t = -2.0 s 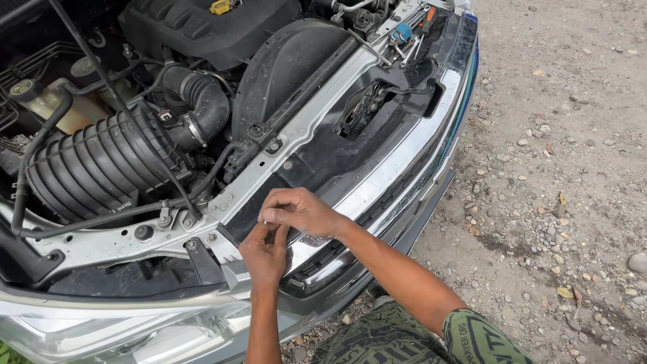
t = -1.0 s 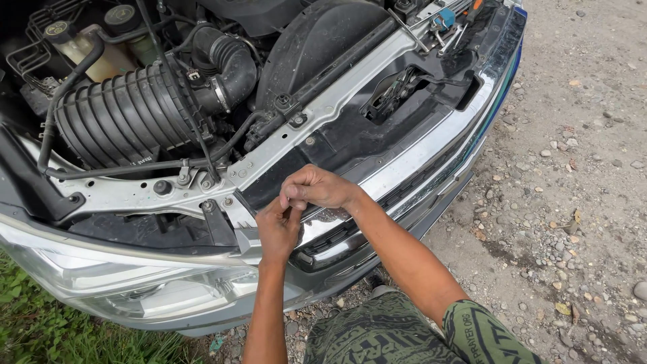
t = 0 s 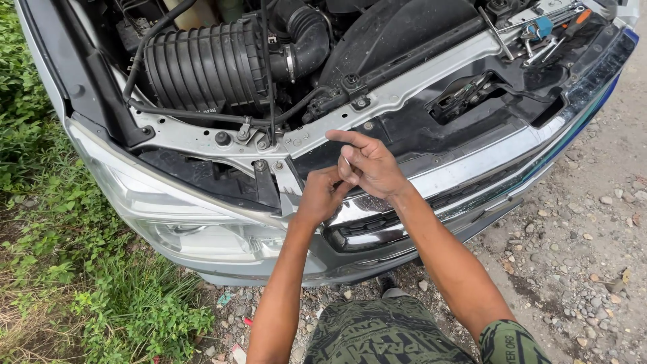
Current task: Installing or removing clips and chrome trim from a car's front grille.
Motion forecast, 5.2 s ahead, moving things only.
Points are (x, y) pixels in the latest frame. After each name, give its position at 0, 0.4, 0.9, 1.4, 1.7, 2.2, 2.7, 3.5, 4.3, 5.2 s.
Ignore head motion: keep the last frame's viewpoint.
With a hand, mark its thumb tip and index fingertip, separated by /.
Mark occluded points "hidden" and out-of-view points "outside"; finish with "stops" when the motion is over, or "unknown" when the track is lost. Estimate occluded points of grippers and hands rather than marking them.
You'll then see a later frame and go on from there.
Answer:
small silver L-shaped hex key: (348, 165) (347, 166) (347, 167) (354, 146) (349, 156) (358, 164) (351, 161) (353, 168) (365, 146) (355, 171)
left hand: (355, 181)/(353, 177) (350, 177)/(349, 175) (355, 173)/(348, 174) (358, 175)/(355, 170) (357, 179)/(351, 171) (357, 187)/(356, 177) (357, 179)/(354, 173) (357, 191)/(352, 179) stops
right hand: (349, 149)/(330, 136) (339, 157)/(338, 147) (343, 162)/(339, 171) (358, 137)/(347, 144) (354, 142)/(346, 156) (363, 141)/(355, 160) (354, 145)/(336, 146) (341, 152)/(354, 170) (369, 148)/(354, 161) (360, 160)/(348, 182)

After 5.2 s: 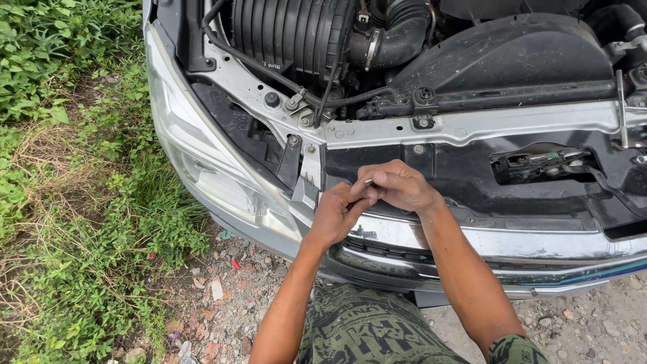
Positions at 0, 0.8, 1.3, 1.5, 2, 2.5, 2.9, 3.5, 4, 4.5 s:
small silver L-shaped hex key: (368, 183) (392, 186) (372, 178) (366, 183) (376, 180) (423, 190) (471, 186) (463, 168) (427, 177) (493, 199)
small dark grille screw: hidden hidden hidden hidden hidden (392, 199) (456, 181) (511, 56) outside hidden
left hand: (371, 203)/(373, 197) (379, 203)/(379, 196) (381, 205)/(375, 199) (379, 206)/(376, 200) (380, 209)/(378, 197) (395, 202)/(394, 194) (440, 187)/(435, 171) (457, 179)/(461, 175) (427, 186)/(430, 180) (478, 208)/(485, 202)
right hand: (378, 174)/(357, 190) (389, 174)/(380, 183) (380, 169)/(369, 173) (374, 177)/(363, 183) (386, 178)/(373, 177) (417, 195)/(413, 183) (456, 189)/(458, 170) (510, 64)/(510, 55) outside (496, 210)/(482, 199)

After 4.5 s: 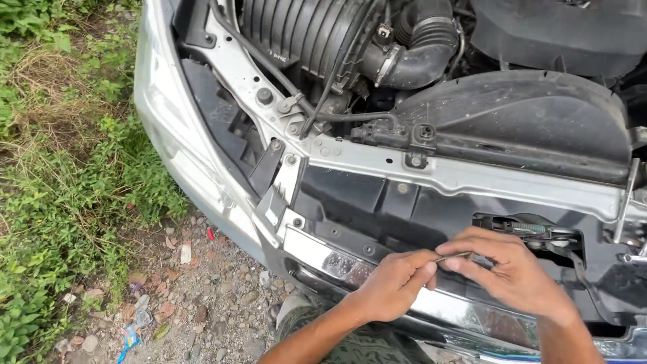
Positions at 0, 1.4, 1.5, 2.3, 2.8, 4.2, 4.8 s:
small silver L-shaped hex key: (450, 257) (302, 227) (300, 228) (306, 231) (310, 219) (316, 234) (315, 205)
left hand: (430, 264)/(442, 257) (290, 227)/(302, 216) (288, 228)/(300, 217) (285, 231)/(286, 228) (283, 228)/(285, 224) (290, 234)/(300, 226) (289, 229)/(281, 229)
right hand: (450, 271)/(440, 253) (303, 235)/(308, 228) (300, 236)/(305, 228) (328, 240)/(322, 227) (328, 220)/(326, 213) (335, 247)/(337, 238) (301, 207)/(327, 209)

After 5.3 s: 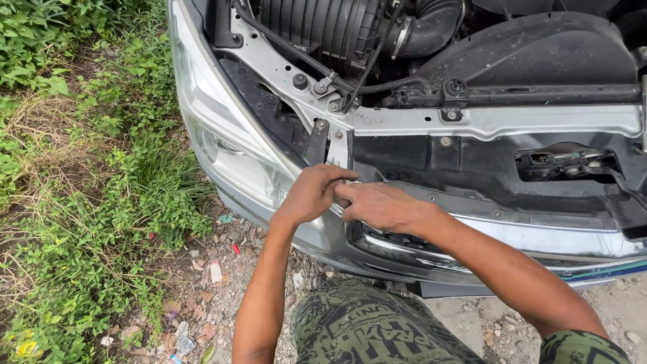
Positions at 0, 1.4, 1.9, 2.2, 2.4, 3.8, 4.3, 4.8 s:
small silver L-shaped hex key: (352, 182) hidden hidden hidden hidden (417, 158) (414, 158) (416, 166)
left hand: (335, 181)/(350, 170) (409, 330)/(403, 324) (360, 317)/(354, 301) (335, 309)/(331, 295) (346, 317)/(345, 298) (409, 177)/(420, 168) (406, 178)/(404, 174) (401, 190)/(402, 186)
right hand: (352, 214)/(339, 211) (406, 283)/(402, 279) (367, 270)/(363, 263) (346, 296)/(349, 297) (351, 324)/(351, 318) (431, 149)/(438, 138) (423, 133)/(418, 125) (415, 167)/(416, 159)

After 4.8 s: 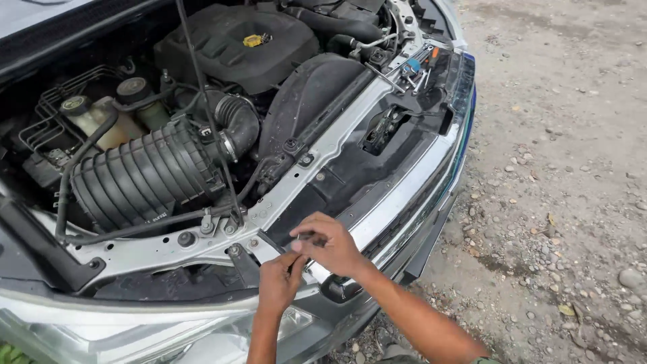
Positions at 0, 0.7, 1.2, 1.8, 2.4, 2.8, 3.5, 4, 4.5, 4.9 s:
small silver L-shaped hex key: (298, 240) (304, 233) (295, 249) (302, 244) (308, 240) (306, 241) (305, 227) (297, 240) (295, 226) (304, 233)
right hand: (298, 241)/(294, 236) (298, 240)/(305, 222) (284, 250)/(291, 236) (294, 233)/(289, 225) (314, 224)/(308, 227) (308, 221)/(306, 213) (306, 218)/(298, 223) (299, 227)/(295, 240) (303, 224)/(297, 225) (294, 234)/(293, 228)

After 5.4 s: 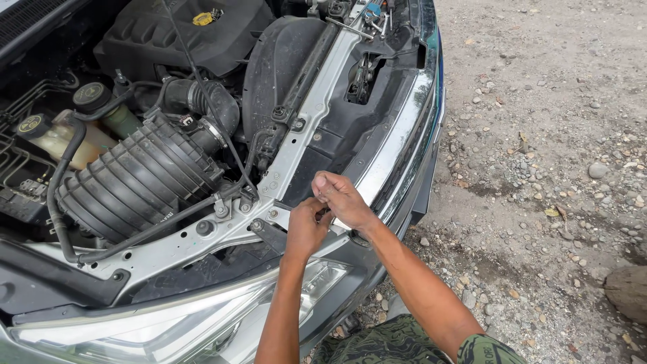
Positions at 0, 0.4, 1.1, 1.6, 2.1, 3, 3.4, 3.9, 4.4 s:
small silver L-shaped hex key: (325, 193) (325, 201) (323, 186) (323, 177) (337, 153) (273, 42) (234, 28) (353, 120) hidden
small dark grille screw: hidden hidden hidden hidden (320, 200) (268, 50) (226, 38) hidden hidden
left hand: (331, 214)/(326, 207) (328, 212)/(322, 206) (332, 209)/(326, 206) (334, 218)/(333, 207) (325, 210)/(326, 195) (336, 204)/(323, 204) (321, 191)/(310, 196) (349, 176)/(319, 173) (365, 182)/(330, 183)
right hand: (321, 178)/(321, 197) (315, 213)/(309, 179) (322, 191)/(314, 193) (332, 170)/(322, 173) (332, 156)/(323, 164) (267, 53)/(264, 50) (226, 38)/(228, 35) (347, 119)/(362, 119) (388, 186)/(368, 155)

